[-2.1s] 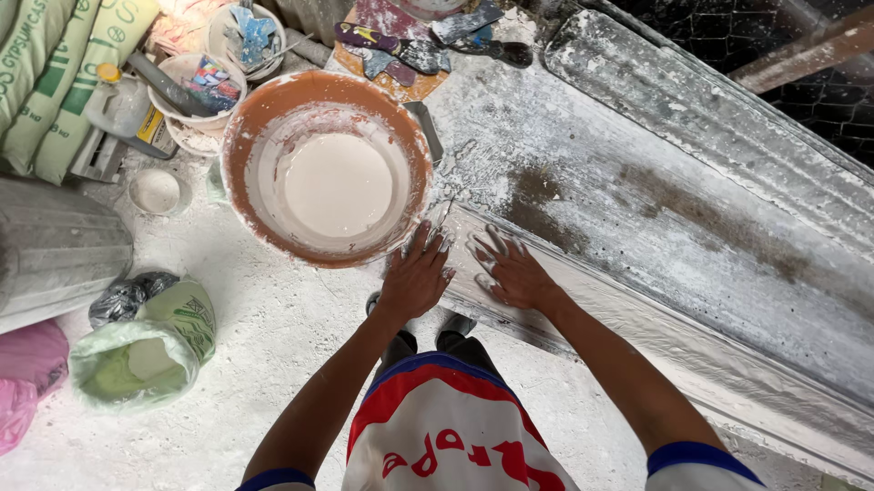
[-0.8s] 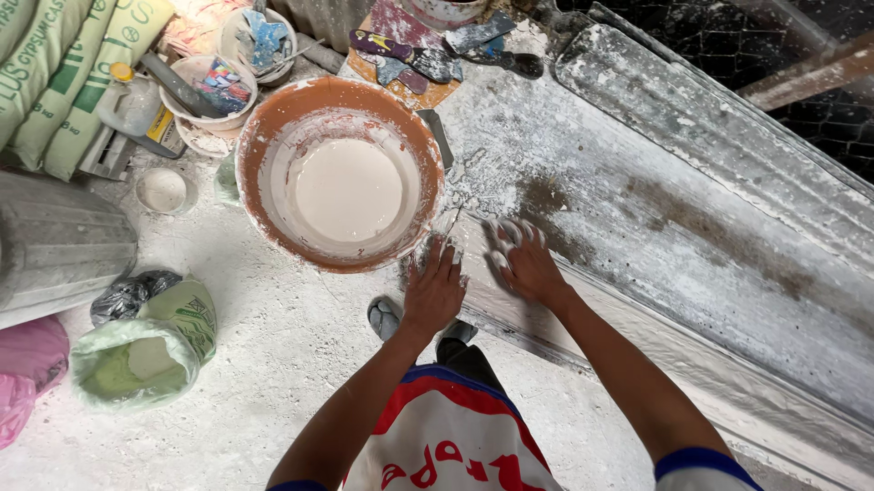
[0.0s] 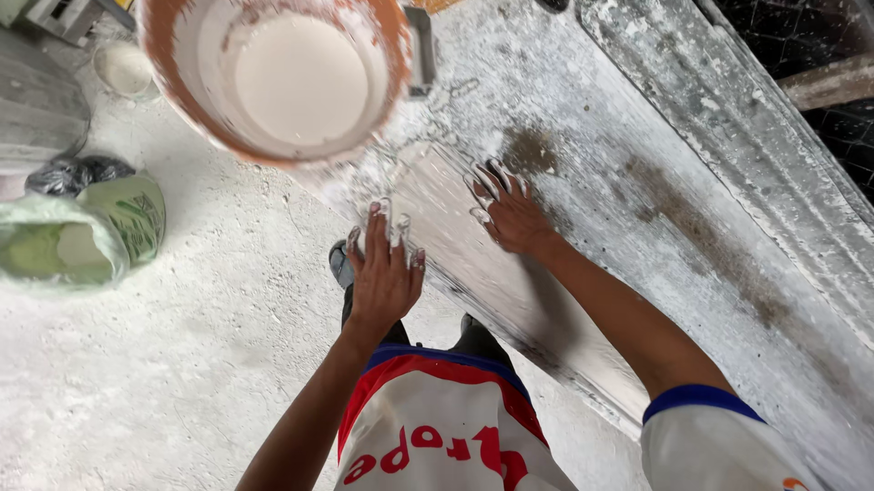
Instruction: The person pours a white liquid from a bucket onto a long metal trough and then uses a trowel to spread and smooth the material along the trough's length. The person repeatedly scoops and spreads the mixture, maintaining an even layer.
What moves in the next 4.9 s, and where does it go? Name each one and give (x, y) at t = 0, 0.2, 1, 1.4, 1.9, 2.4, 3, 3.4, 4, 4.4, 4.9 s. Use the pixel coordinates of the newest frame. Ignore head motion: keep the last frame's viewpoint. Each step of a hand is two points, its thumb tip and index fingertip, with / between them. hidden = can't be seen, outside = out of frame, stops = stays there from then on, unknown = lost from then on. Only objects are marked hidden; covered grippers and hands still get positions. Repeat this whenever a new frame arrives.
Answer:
left hand: (419, 257)/(398, 228) (440, 300)/(421, 274) outside outside outside outside outside outside outside outside outside
right hand: (488, 227)/(492, 213) (517, 256)/(515, 231) (729, 397)/(726, 372) (834, 483)/(837, 473) outside outside outside outside outside outside outside

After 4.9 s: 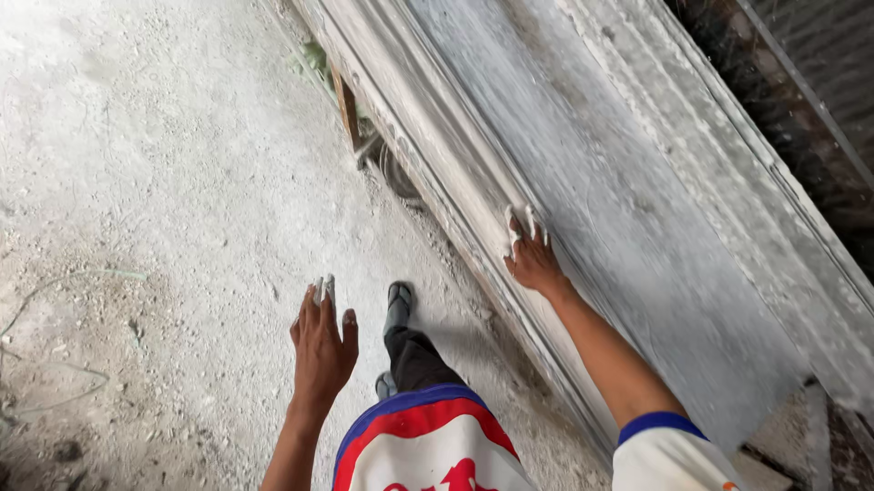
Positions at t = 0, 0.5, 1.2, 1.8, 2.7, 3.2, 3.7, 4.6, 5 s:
left hand: (350, 314)/(325, 282) (335, 203)/(311, 174) (286, 112)/(267, 88) outside outside outside outside outside outside
right hand: (507, 260)/(519, 244) (491, 229)/(501, 222) (453, 122)/(463, 97) (369, 18)/(385, 2) outside outside outside outside outside

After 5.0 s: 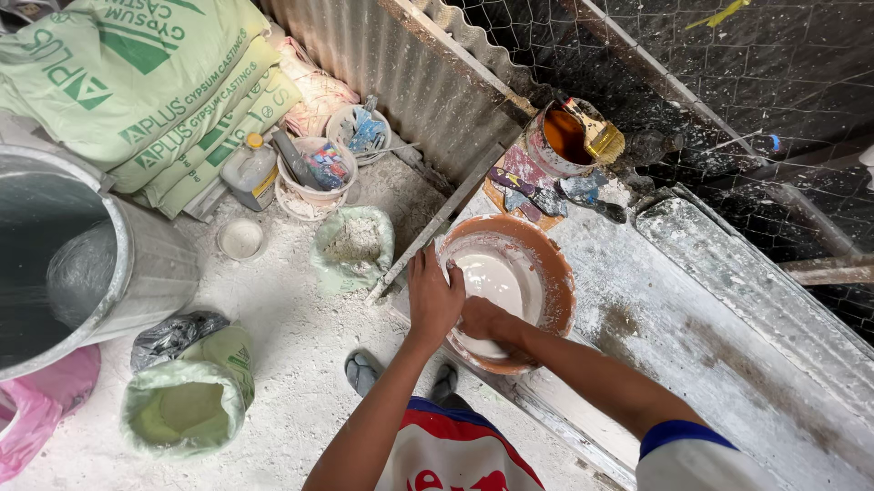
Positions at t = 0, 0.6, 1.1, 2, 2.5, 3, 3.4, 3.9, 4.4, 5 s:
right hand: (459, 327)/(459, 318) (485, 288)/(484, 279) (496, 284)/(494, 267) (500, 253)/(494, 249) (447, 325)/(450, 319) (475, 328)/(478, 302) (477, 329)/(478, 324) (455, 321)/(455, 319) (470, 313)/(475, 309) (480, 311)/(482, 310)

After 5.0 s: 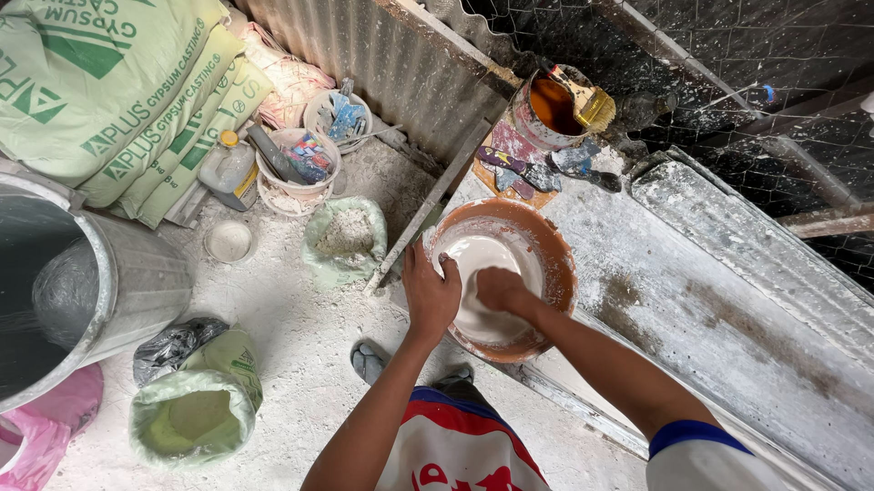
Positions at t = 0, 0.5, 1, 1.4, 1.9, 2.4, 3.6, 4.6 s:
left hand: (445, 257)/(420, 230) (447, 258)/(426, 232) (452, 260)/(428, 234) (452, 261)/(431, 235) (451, 259)/(429, 232) (453, 259)/(428, 232) (467, 270)/(452, 239) (451, 259)/(438, 232)
right hand: (481, 293)/(484, 292) (463, 310)/(456, 308) (461, 277)/(464, 276) (474, 298)/(478, 300) (480, 308)/(484, 304) (461, 283)/(468, 283) (473, 280)/(473, 275) (489, 312)/(493, 312)

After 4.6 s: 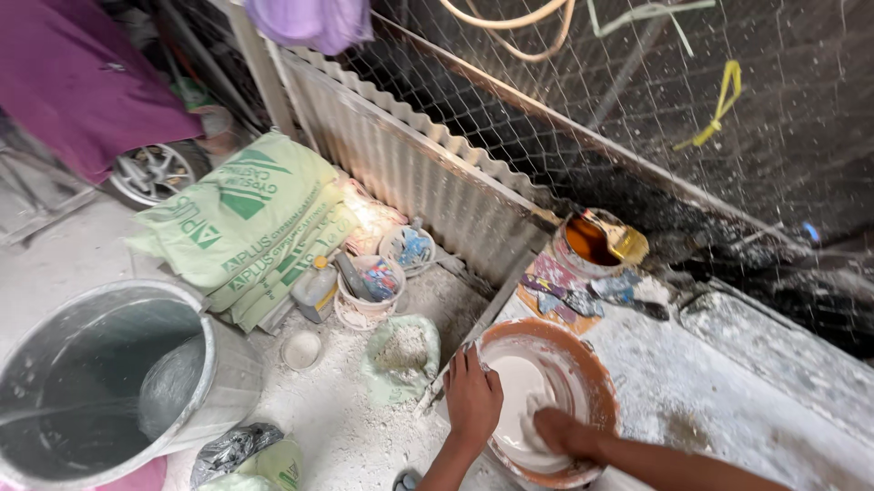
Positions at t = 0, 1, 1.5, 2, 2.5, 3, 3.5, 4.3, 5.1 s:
orange plastic bucket: (541, 402) (526, 393) (520, 392) (540, 403) (564, 414) (569, 420) (567, 420) (563, 420) (582, 439)
left hand: (485, 370)/(473, 344) (469, 377)/(444, 369) (467, 380)/(430, 373) (491, 390)/(467, 384) (535, 412)/(528, 424) (544, 426)/(539, 442) (532, 429)/(530, 457) (531, 433)/(530, 460) (556, 461)/(555, 483)
right hand: (533, 438)/(538, 440) (525, 379)/(519, 375) (588, 388)/(600, 396) (599, 401)/(599, 409) (613, 409)/(606, 411) (609, 405)/(607, 407) (611, 410)/(603, 407) (603, 406)/(600, 409) (621, 420)/(621, 426)

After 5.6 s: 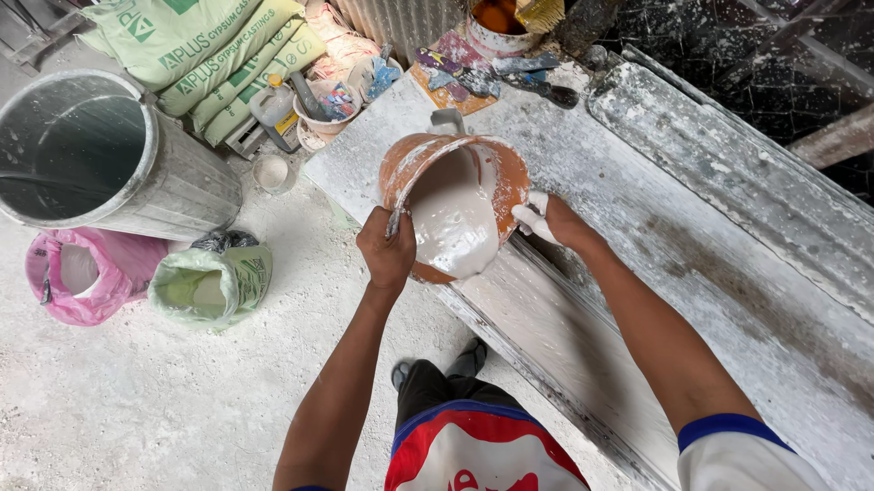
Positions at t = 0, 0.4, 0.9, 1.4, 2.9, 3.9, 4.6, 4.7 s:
orange plastic bucket: (452, 206) (491, 228) (605, 304) (787, 428) outside outside outside outside
left hand: (403, 211)/(399, 223) (449, 237)/(442, 247) (575, 326)/(568, 340) outside outside outside outside outside
right hand: (514, 209)/(517, 220) (550, 231)/(552, 240) (656, 302)/(651, 307) (801, 414)/(792, 415) outside outside outside outside

